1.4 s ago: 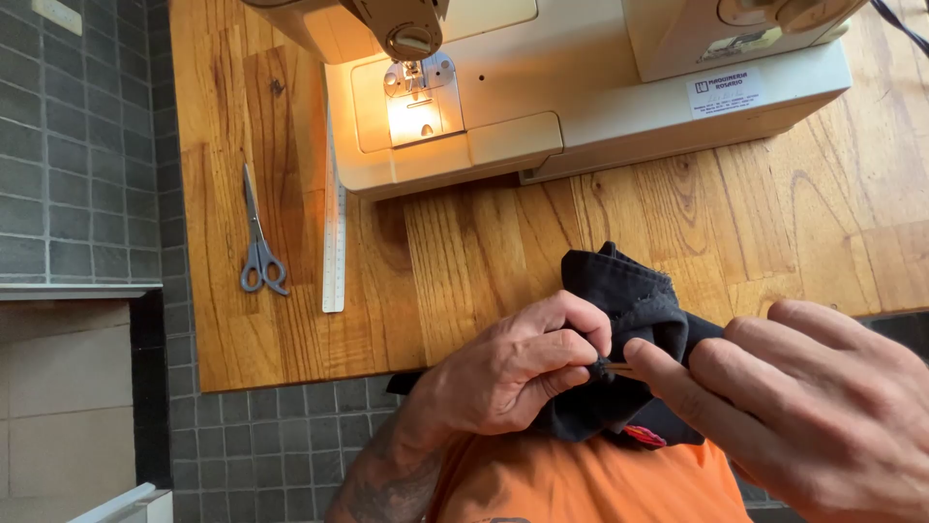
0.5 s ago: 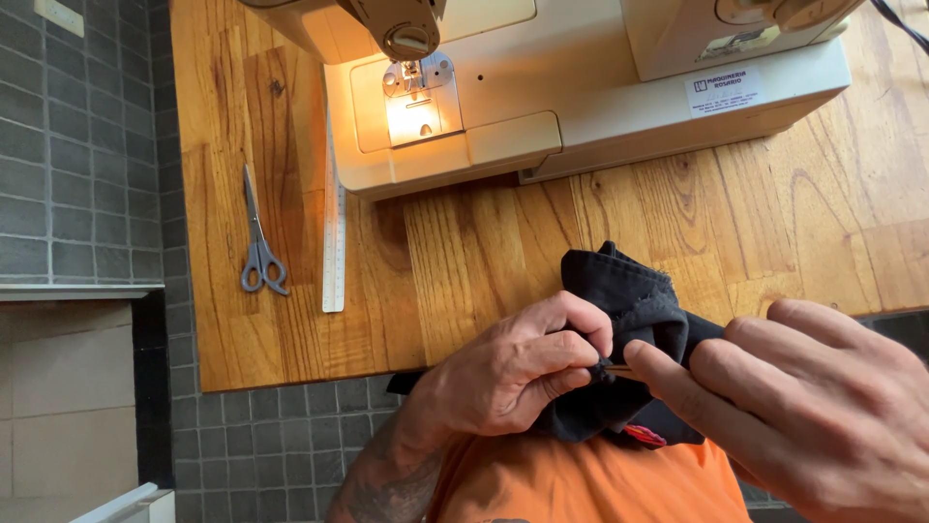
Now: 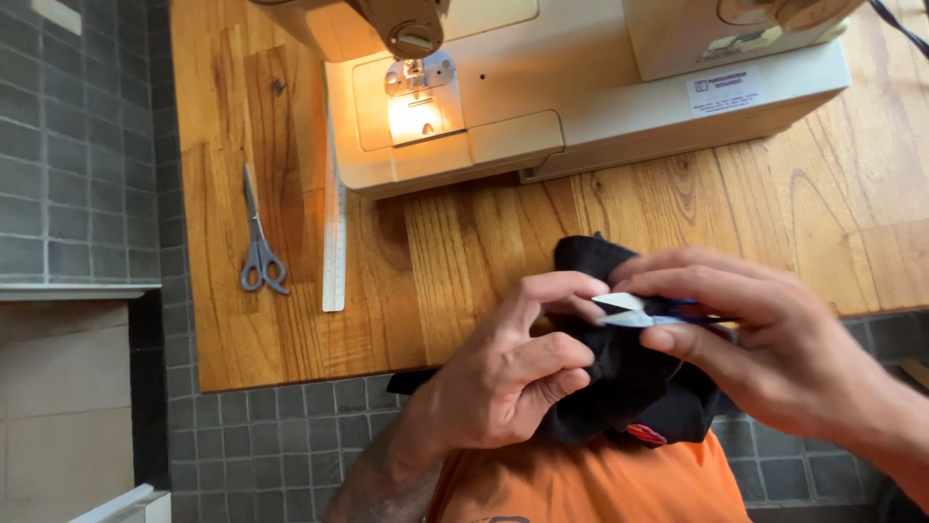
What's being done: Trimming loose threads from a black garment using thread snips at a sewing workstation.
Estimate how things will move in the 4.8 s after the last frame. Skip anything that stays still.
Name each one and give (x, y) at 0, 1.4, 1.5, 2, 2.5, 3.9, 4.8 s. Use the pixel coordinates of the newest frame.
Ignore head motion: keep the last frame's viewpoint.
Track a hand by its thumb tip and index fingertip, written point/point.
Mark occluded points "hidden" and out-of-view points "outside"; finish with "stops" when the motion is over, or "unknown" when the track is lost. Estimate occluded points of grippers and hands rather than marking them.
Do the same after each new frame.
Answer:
black garment: (627, 356) (627, 330) (626, 333) (630, 333) (626, 339) (642, 318) (624, 339)
blue-handled thread snips: (660, 311) (649, 362) (643, 360) (643, 356) (628, 355) hidden (650, 373)
left hand: (582, 377)/(581, 375) (576, 371)/(577, 384) (577, 374)/(581, 386) (578, 378)/(581, 385) (585, 379)/(584, 384) (603, 396)/(612, 394) (590, 380)/(576, 387)
right hand: (649, 341)/(628, 295) (680, 368)/(670, 340) (679, 373)/(660, 337) (685, 366)/(664, 332) (679, 368)/(649, 331) (683, 418)/(634, 337) (676, 391)/(649, 336)

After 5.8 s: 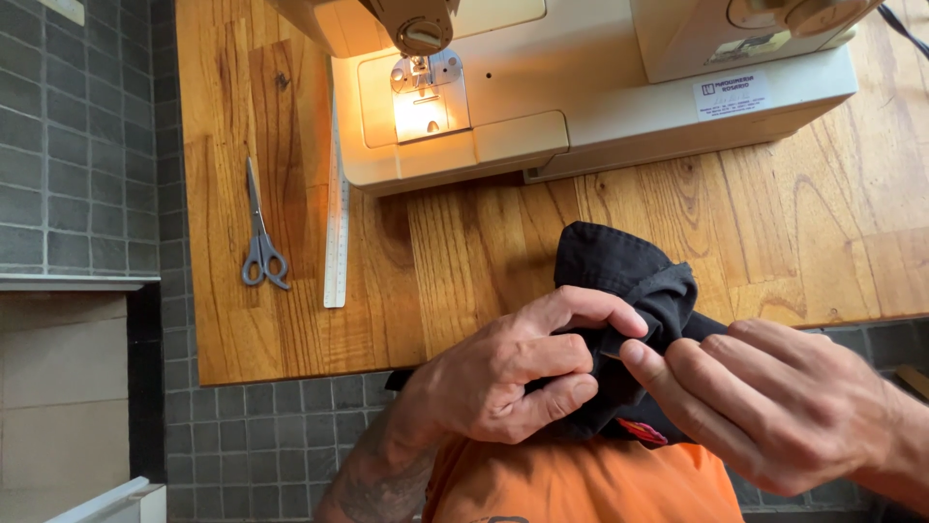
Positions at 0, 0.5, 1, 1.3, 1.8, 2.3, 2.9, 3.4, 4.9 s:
blue-handled thread snips: (617, 356) (622, 360) (624, 362) (626, 363) (618, 362) (620, 363) (617, 369) (609, 376) (698, 443)
left hand: (593, 379)/(582, 393) (593, 386)/(578, 394) (600, 396)/(598, 400) (594, 389)/(578, 399) (585, 387)/(569, 396) (587, 390)/(568, 398) (587, 393)/(574, 402) (589, 398)/(581, 407) (625, 404)/(551, 384)
right hand: (668, 390)/(634, 345) (681, 392)/(639, 344) (652, 402)/(620, 349) (689, 393)/(644, 340) (688, 392)/(630, 337) (691, 392)/(631, 340) (679, 402)/(631, 346) (663, 412)/(620, 360) (713, 414)/(715, 397)

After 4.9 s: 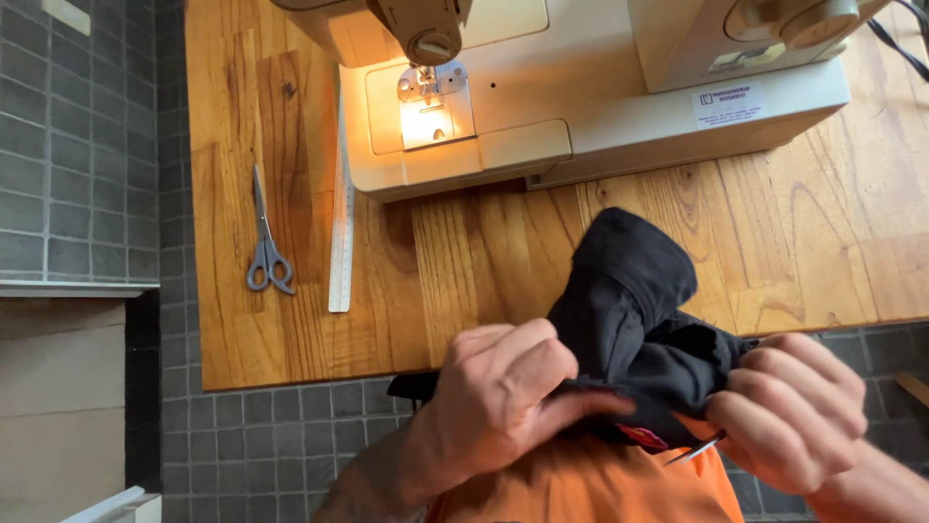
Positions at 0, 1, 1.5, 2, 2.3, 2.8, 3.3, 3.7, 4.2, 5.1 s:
black garment: (636, 341) (635, 349) (642, 351) (637, 355) (631, 353) (643, 351) (655, 367) (648, 345) (630, 339) (629, 337)
blue-handled thread snips: (704, 446) (731, 220) (777, 255) (786, 274) (776, 275) (787, 273) (683, 201) (764, 264) (637, 335) (626, 331)
left hand: (632, 405)/(558, 385) (569, 349)/(554, 337) (609, 331)/(611, 278) (606, 271)/(601, 279) (519, 247)/(519, 260) (617, 330)/(575, 303) (607, 401)/(595, 400) (582, 348)/(581, 351) (578, 333)/(576, 341) (572, 324)/(573, 343)
right hand: (719, 417)/(721, 400) (694, 253)/(694, 239) (718, 264)/(740, 251) (731, 276)/(750, 262) (723, 275)/(747, 267) (735, 266)/(754, 254) (637, 211)/(646, 199) (731, 248)/(713, 211) (644, 351)/(654, 317) (652, 355)/(637, 308)

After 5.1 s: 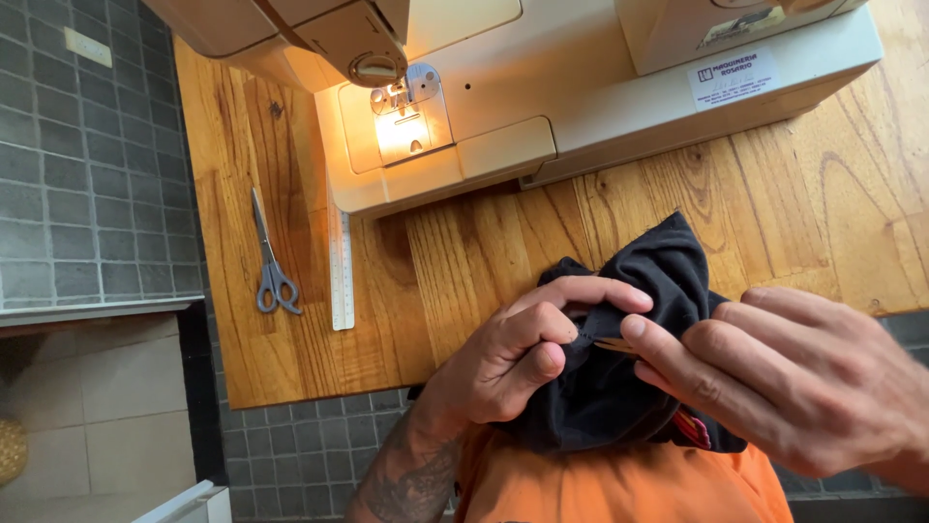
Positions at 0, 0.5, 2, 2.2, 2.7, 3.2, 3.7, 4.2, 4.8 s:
blue-handled thread snips: (621, 346) (668, 345) (617, 345) (615, 344) (602, 338) (615, 347) stops
left hand: (550, 355)/(562, 365) (544, 349)/(561, 358) (547, 354)/(559, 361) (548, 354)/(561, 362) (552, 354)/(561, 360) (552, 362)/(564, 371) (554, 362)/(563, 371) (558, 370)/(566, 380) (560, 374)/(561, 374)
right hand: (653, 370)/(630, 323) (649, 381)/(658, 322) (639, 360)/(630, 320) (639, 360)/(629, 321) (663, 376)/(622, 320) (649, 371)/(635, 327) (666, 375)/(630, 328) (674, 392)/(634, 335) (649, 371)/(637, 332)

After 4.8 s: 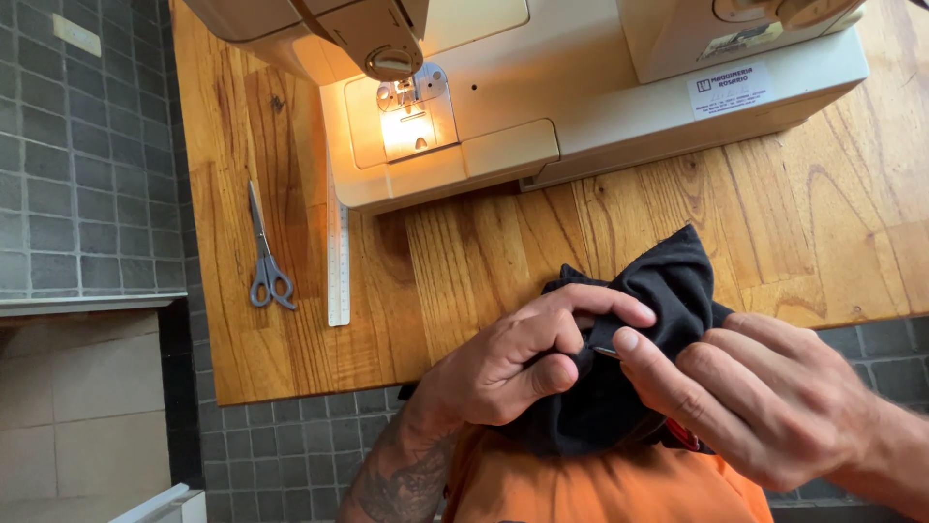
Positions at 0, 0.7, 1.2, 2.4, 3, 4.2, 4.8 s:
black garment: (610, 366) (625, 331) (623, 337) (634, 372) (643, 371) (634, 340) (636, 342)
blue-handled thread snips: (611, 353) (611, 374) (601, 372) (673, 296) (668, 263) (625, 379) (627, 379)
left hand: (562, 372)/(560, 374) (585, 382)/(579, 371) (589, 383)/(577, 379) (592, 392)/(585, 376) (589, 403)/(588, 399) (566, 385)/(574, 376) (570, 386)/(578, 377)
right hand: (646, 372)/(635, 333) (637, 394)/(633, 350) (657, 403)/(622, 353) (631, 327)/(647, 313) (631, 292)/(653, 292) (630, 391)/(645, 357) (632, 388)/(644, 360)

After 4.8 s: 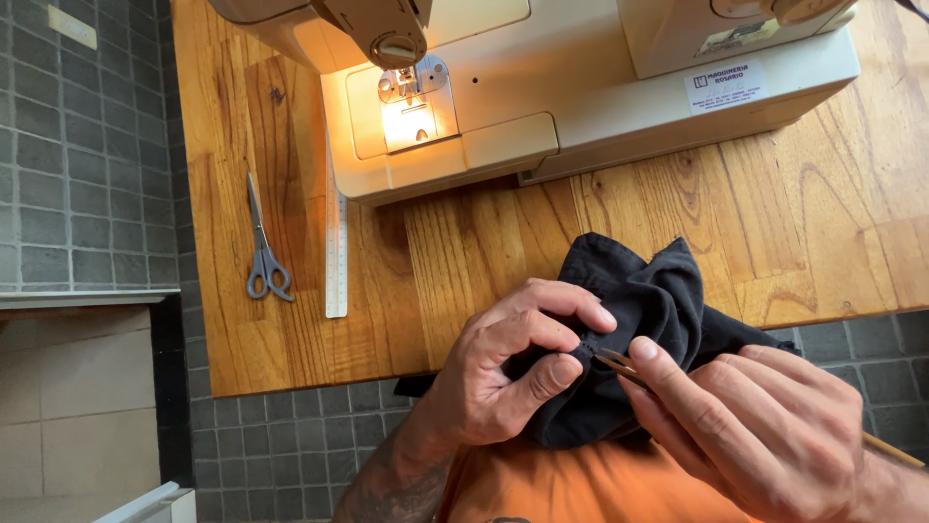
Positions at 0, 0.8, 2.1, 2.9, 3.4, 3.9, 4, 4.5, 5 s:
black garment: (634, 327) (636, 328) (642, 335) (640, 340) (635, 340) (637, 337) (639, 337) (644, 343) (631, 362)
blue-handled thread snips: (624, 366) (609, 360) (616, 366) (607, 365) (603, 361) (606, 364) (607, 364) (607, 371) (672, 295)
right hand: (629, 375)/(641, 346) (626, 370)/(628, 349) (648, 374)/(642, 354) (665, 379)/(625, 353) (666, 383)/(622, 352) (624, 376)/(625, 352) (624, 377)/(625, 352) (684, 412)/(625, 357) (642, 323)/(659, 310)

